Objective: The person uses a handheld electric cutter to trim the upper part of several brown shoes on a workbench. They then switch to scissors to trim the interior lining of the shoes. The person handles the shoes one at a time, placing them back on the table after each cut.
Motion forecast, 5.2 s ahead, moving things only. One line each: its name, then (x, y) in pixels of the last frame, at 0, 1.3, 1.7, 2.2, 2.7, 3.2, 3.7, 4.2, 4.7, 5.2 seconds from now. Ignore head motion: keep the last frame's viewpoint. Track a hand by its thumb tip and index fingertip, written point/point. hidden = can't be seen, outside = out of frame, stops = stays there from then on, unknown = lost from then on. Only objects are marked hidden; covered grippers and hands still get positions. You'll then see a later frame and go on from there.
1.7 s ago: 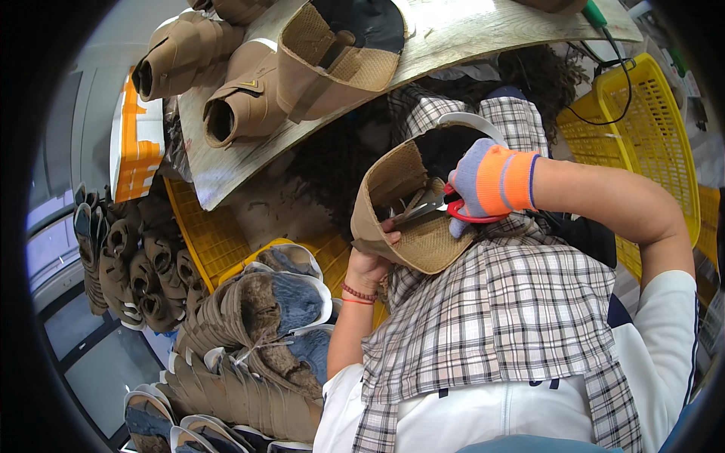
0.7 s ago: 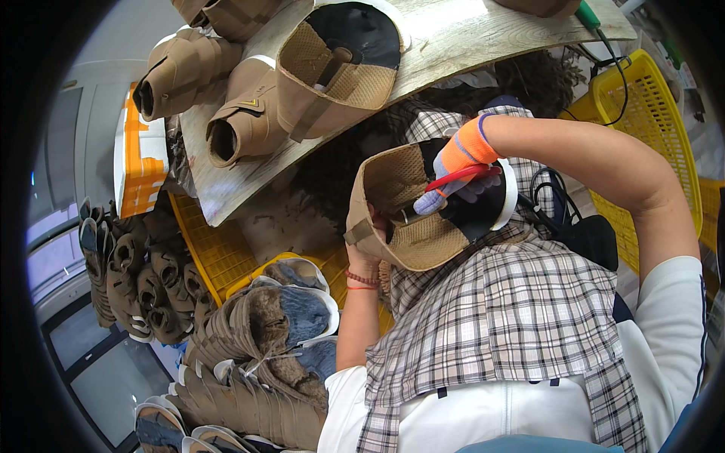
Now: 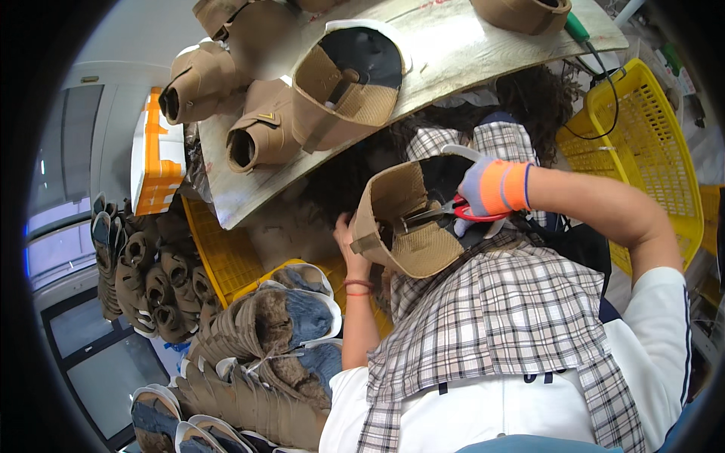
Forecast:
red-handled scissors: (449, 210) (582, 165) (554, 123) (482, 170) (484, 167) (485, 170) (480, 163) (485, 173) (483, 174) (487, 213)
brown shoe upper: (417, 215) outside stops
brown shoe upper: (349, 84) (349, 84) (338, 94) (440, 209) (437, 206) (441, 206) (441, 206) (442, 207) (441, 210) (429, 218)
left hand: (375, 225)/(363, 210) (288, 119)/(276, 112) (290, 147)/(299, 135) (359, 234)/(377, 221) (364, 228)/(384, 209) (367, 226)/(385, 207) (366, 227)/(385, 207) (367, 228)/(386, 208) (368, 230)/(382, 212) (368, 244)/(388, 229)
right hand: (464, 217)/(482, 200) (573, 170)/(581, 178) (544, 139)/(556, 126) (504, 174)/(494, 154) (504, 168)/(499, 155) (507, 175)/(500, 154) (498, 169)/(491, 147) (504, 173)/(495, 155) (502, 170)/(499, 156) (505, 217)/(503, 197)

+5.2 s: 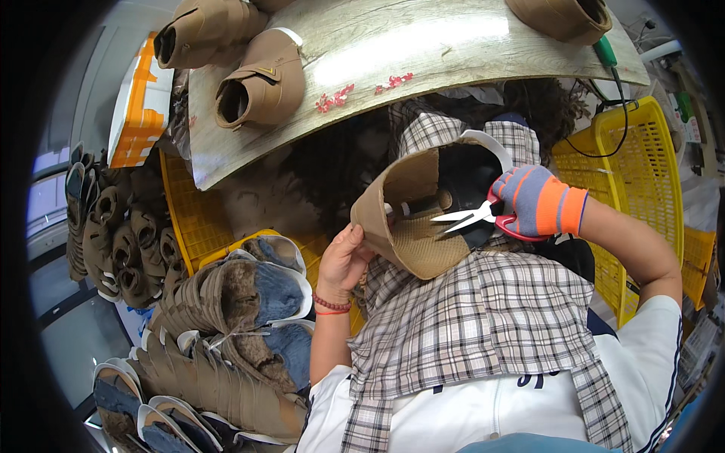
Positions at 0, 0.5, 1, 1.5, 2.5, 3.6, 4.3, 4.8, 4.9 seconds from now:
red-handled scissors: (484, 212) (485, 211) (477, 217) (486, 201) (479, 185) (460, 211) (448, 216) (473, 204) (473, 199)
left hand: (355, 224)/(377, 211) (357, 224)/(377, 211) (358, 222)/(379, 210) (360, 224)/(383, 211) (362, 221)/(375, 236) (399, 230)/(388, 212) (392, 234)/(385, 212) (392, 220)/(385, 211) (379, 209)/(376, 210)
right hand: (501, 219)/(503, 199) (503, 216)/(503, 201) (499, 220)/(495, 204) (505, 211)/(503, 192) (495, 219)/(499, 175) (471, 243)/(489, 205) (457, 251)/(487, 219) (475, 230)/(502, 210) (472, 215)/(505, 217)

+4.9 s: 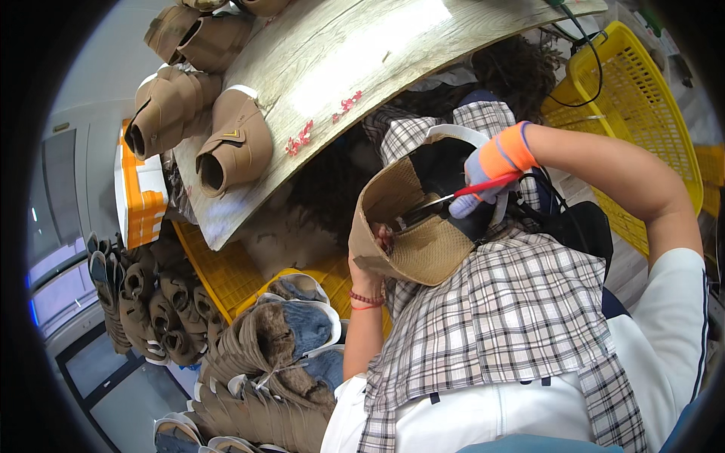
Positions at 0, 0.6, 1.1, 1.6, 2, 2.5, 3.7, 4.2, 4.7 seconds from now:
red-handled scissors: (459, 194) (437, 190) (451, 210) (523, 131) (553, 139) (625, 138) (587, 133) (570, 173) (553, 37)
brown shoe upper: (421, 212) (420, 211) (414, 206) (336, 66) outside outside stops
left hand: (373, 229)/(371, 231) (362, 220)/(359, 206) (375, 217)/(365, 202) (304, 48)/(319, 21) outside outside (361, 205)/(367, 191) (377, 195)/(381, 181) (359, 189)/(364, 181)
right hand: (460, 212)/(499, 201) (418, 215)/(472, 201) (449, 232)/(483, 218) (511, 143)/(508, 144) (544, 141)/(539, 154) (616, 141)/(621, 144) (579, 141)/(588, 143) (558, 179)/(569, 184) (554, 48)/(561, 47)

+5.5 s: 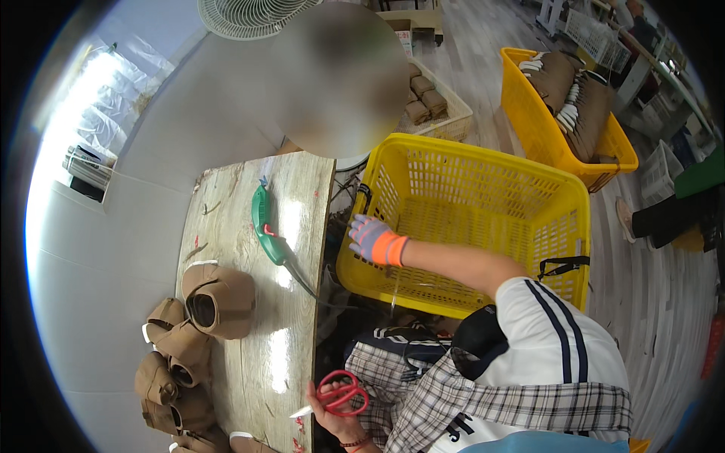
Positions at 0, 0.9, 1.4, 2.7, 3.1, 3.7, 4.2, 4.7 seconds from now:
red-handled scissors: (334, 399) (342, 404) (346, 404) (343, 390) (337, 396) (337, 419) (335, 418) (342, 413)
yellow mesh basket: (470, 224) (563, 258) (611, 291) (659, 356) stops
yellow tub of stacked shoe uppers: (566, 113) (566, 113) (566, 113) (573, 122) (568, 148) (501, 216) (506, 225) (505, 223)
left hand: (310, 400)/(312, 381) (320, 403)/(321, 386) (327, 395)/(355, 384) (315, 387)/(332, 382) (314, 394)/(333, 387) (310, 422)/(315, 410) (309, 422)/(314, 411) (315, 414)/(321, 403)
right hand: (352, 246)/(353, 234) (460, 254)/(461, 229) (551, 285)/(553, 269) (556, 172)/(560, 162) (499, 193)/(503, 184) (405, 260)/(412, 233) (509, 300)/(505, 287) (513, 297)/(513, 287)

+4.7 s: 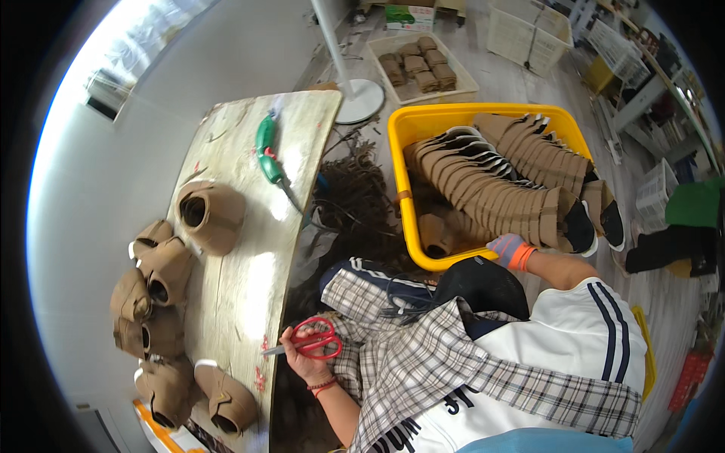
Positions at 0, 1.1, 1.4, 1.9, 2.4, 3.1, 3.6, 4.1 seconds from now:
red-handled scissors: (308, 343) (276, 295) (290, 266) (314, 290) (338, 333) (338, 324) stops
brown shoe upper: (227, 400) (227, 400) (225, 391) (311, 377) (353, 370) (343, 365) stops
yellow tub of stacked shoe uppers: (493, 183) (461, 156) stops
left hand: (281, 340)/(289, 329) (247, 371)/(239, 371) (229, 421)/(219, 420) (334, 430)/(331, 415) (338, 401)/(328, 394) (330, 387)/(318, 376) (329, 387)/(317, 375) (327, 397)/(323, 389)
right hand: (493, 261)/(494, 252) (294, 301)/(281, 285) (301, 272)/(298, 253) (327, 305)/(303, 291) (349, 325)/(330, 323) (345, 310)/(328, 311) (344, 318)/(328, 313) (348, 320)/(336, 314)

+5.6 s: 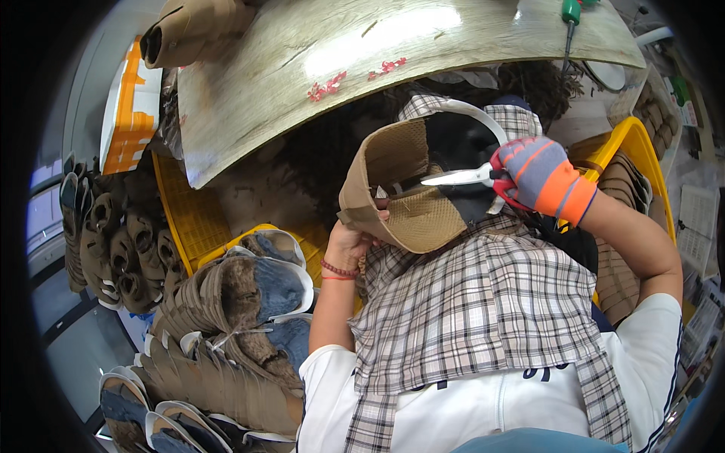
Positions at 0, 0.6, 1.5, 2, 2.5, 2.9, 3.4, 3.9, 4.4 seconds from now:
red-handled scissors: (487, 174) (434, 188) (460, 192) (440, 195) (464, 192) (480, 171) (468, 162) (455, 166) (450, 168)
left hand: (382, 214)/(384, 203) (379, 216)/(382, 205) (385, 220)/(390, 202) (384, 221)/(382, 203) (376, 205)/(377, 199) (367, 163)/(367, 146) (367, 170)/(369, 154) stops
right hand: (502, 188)/(499, 167) (464, 185)/(462, 173) (471, 222)/(489, 181) (453, 233)/(477, 193) (473, 218)/(497, 201) (481, 153)/(508, 208) (470, 167)/(498, 189) (454, 172)/(490, 193) (437, 180)/(482, 193)

